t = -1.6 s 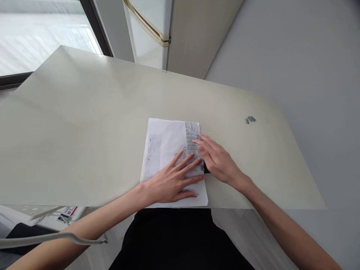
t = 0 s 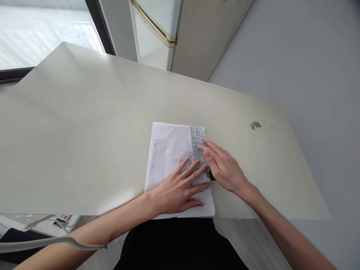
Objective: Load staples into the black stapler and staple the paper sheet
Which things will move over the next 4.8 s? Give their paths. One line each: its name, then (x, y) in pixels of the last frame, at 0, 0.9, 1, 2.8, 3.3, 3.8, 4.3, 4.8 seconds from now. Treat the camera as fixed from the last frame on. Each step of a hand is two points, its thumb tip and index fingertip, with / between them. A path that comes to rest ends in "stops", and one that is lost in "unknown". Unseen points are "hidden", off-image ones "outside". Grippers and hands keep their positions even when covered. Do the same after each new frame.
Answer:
black stapler with orange button: (213, 176) (237, 173) (237, 173) (225, 168) (223, 166) (221, 165) (219, 163) (210, 152)
white printed paper sheet: (179, 167) (179, 167) (179, 167) (178, 121) (240, 145) (269, 165) (265, 170) (265, 170)
right hand: (205, 153)/(197, 148) (195, 156)/(192, 141) (196, 154)/(193, 139) (232, 174)/(232, 167) (232, 179)/(228, 169) (232, 174)/(229, 168) (227, 170)/(224, 161) (231, 147)/(217, 146)

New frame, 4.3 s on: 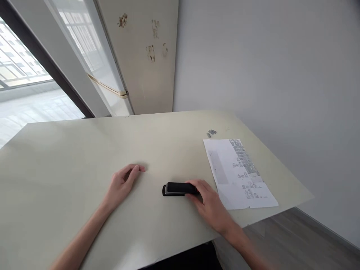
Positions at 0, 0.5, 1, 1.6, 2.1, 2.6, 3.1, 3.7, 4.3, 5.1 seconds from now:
black stapler with orange button: (181, 189) (173, 180) (173, 181) (152, 195) (160, 176) (161, 159) (151, 162) (147, 162) (143, 162) (134, 140)
left hand: (141, 167)/(144, 174) (136, 169)/(142, 174) (128, 165)/(134, 168) (128, 171)/(140, 170) (128, 173)/(132, 171) (127, 173)/(128, 163) (129, 171)/(133, 160) (128, 173)/(131, 159) (130, 174)/(131, 162) (118, 167)/(128, 164)
right hand: (189, 194)/(184, 186) (186, 170)/(179, 172) (183, 174)/(178, 172) (160, 200)/(148, 205) (166, 180)/(159, 176) (160, 165)/(164, 157) (149, 168)/(156, 160) (144, 168)/(150, 160) (140, 167)/(148, 161) (125, 173)/(121, 166)

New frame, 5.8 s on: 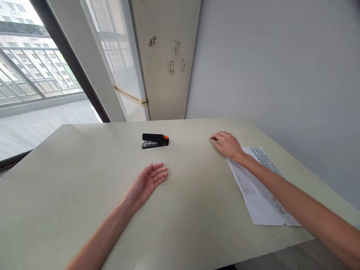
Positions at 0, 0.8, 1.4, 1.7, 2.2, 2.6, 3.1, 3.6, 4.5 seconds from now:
white printed paper sheet: (262, 185) (262, 185) (262, 185) (262, 185) (262, 185) (262, 185) (262, 185) (262, 182) (169, 204)
silver staple strip: (184, 156) (223, 138) stops
left hand: (154, 165)/(162, 165) (161, 167)/(162, 173) (161, 166)/(160, 171) (161, 165)/(160, 169) (160, 166)/(159, 168) (160, 167)/(160, 170) (158, 167)/(159, 167) (160, 166)/(160, 169) (174, 187)/(176, 175)
right hand: (212, 140)/(210, 141) (196, 170)/(192, 171) (196, 168)/(192, 170) (197, 167)/(192, 169) (199, 169)/(192, 164) (255, 173)/(252, 158) (279, 175)/(278, 157) (270, 181)/(266, 161) (183, 202)/(184, 173)

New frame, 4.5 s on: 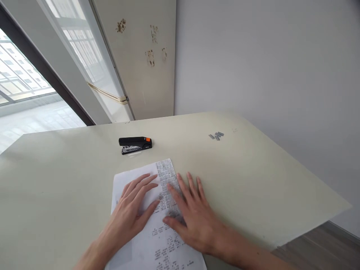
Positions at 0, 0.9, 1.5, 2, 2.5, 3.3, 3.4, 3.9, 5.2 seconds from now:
black stapler with orange button: (136, 145) (136, 145) (136, 145) (136, 145) (136, 145) (128, 139) (126, 135) (198, 163) (204, 172)
bunch of silver staple strips: (219, 136) (211, 136) (159, 147) (159, 152) stops
left hand: (157, 202)/(159, 187) (157, 205)/(162, 181) (157, 204)/(163, 182) (155, 202)/(162, 182) (141, 171)/(144, 156) (128, 138)/(122, 136) (126, 134)/(120, 132) (198, 163)/(193, 157) (182, 182)/(178, 179)
right hand: (168, 218)/(169, 183) (200, 136)/(211, 127) (160, 145)/(154, 141) (165, 141)/(160, 139) (172, 140)/(168, 138) (202, 148)/(198, 150) (201, 148)/(198, 150) (212, 136)/(203, 141) (201, 152)/(198, 160)

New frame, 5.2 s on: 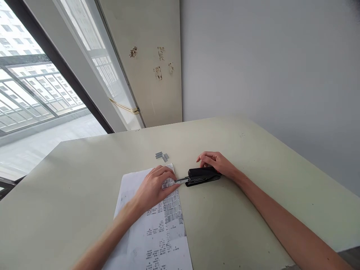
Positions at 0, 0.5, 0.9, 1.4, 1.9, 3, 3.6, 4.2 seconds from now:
silver staple strip: hidden hidden hidden hidden (166, 169) (161, 179) (179, 183) (183, 182)
left hand: (180, 185)/(178, 182) (166, 160)/(165, 163) (163, 162)/(160, 164) (158, 165)/(153, 168) (162, 171)/(160, 173) (160, 179)/(159, 179) (173, 185)/(177, 181) (177, 184)/(180, 182)

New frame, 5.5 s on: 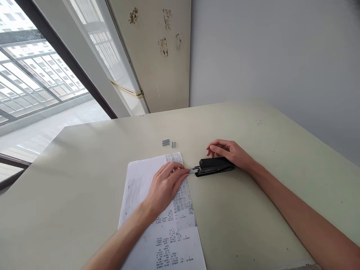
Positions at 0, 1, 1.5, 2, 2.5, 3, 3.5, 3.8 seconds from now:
black stapler with orange button: (215, 166) (205, 178) (203, 180) (201, 190) (202, 190) (202, 195) (189, 203) (191, 204)
left hand: (185, 175)/(190, 172) (194, 185)/(186, 180) (190, 188)/(186, 180) (181, 179)/(185, 180) (174, 217)/(182, 211) (188, 233)/(198, 211) (189, 236)/(198, 213) (191, 237)/(197, 212)
right hand: (210, 147)/(209, 153) (206, 149)/(199, 163) (199, 161)/(197, 169) (194, 167)/(193, 176) (194, 170)/(194, 178) (194, 178)/(193, 181) (173, 181)/(169, 180) (174, 184)/(172, 178)

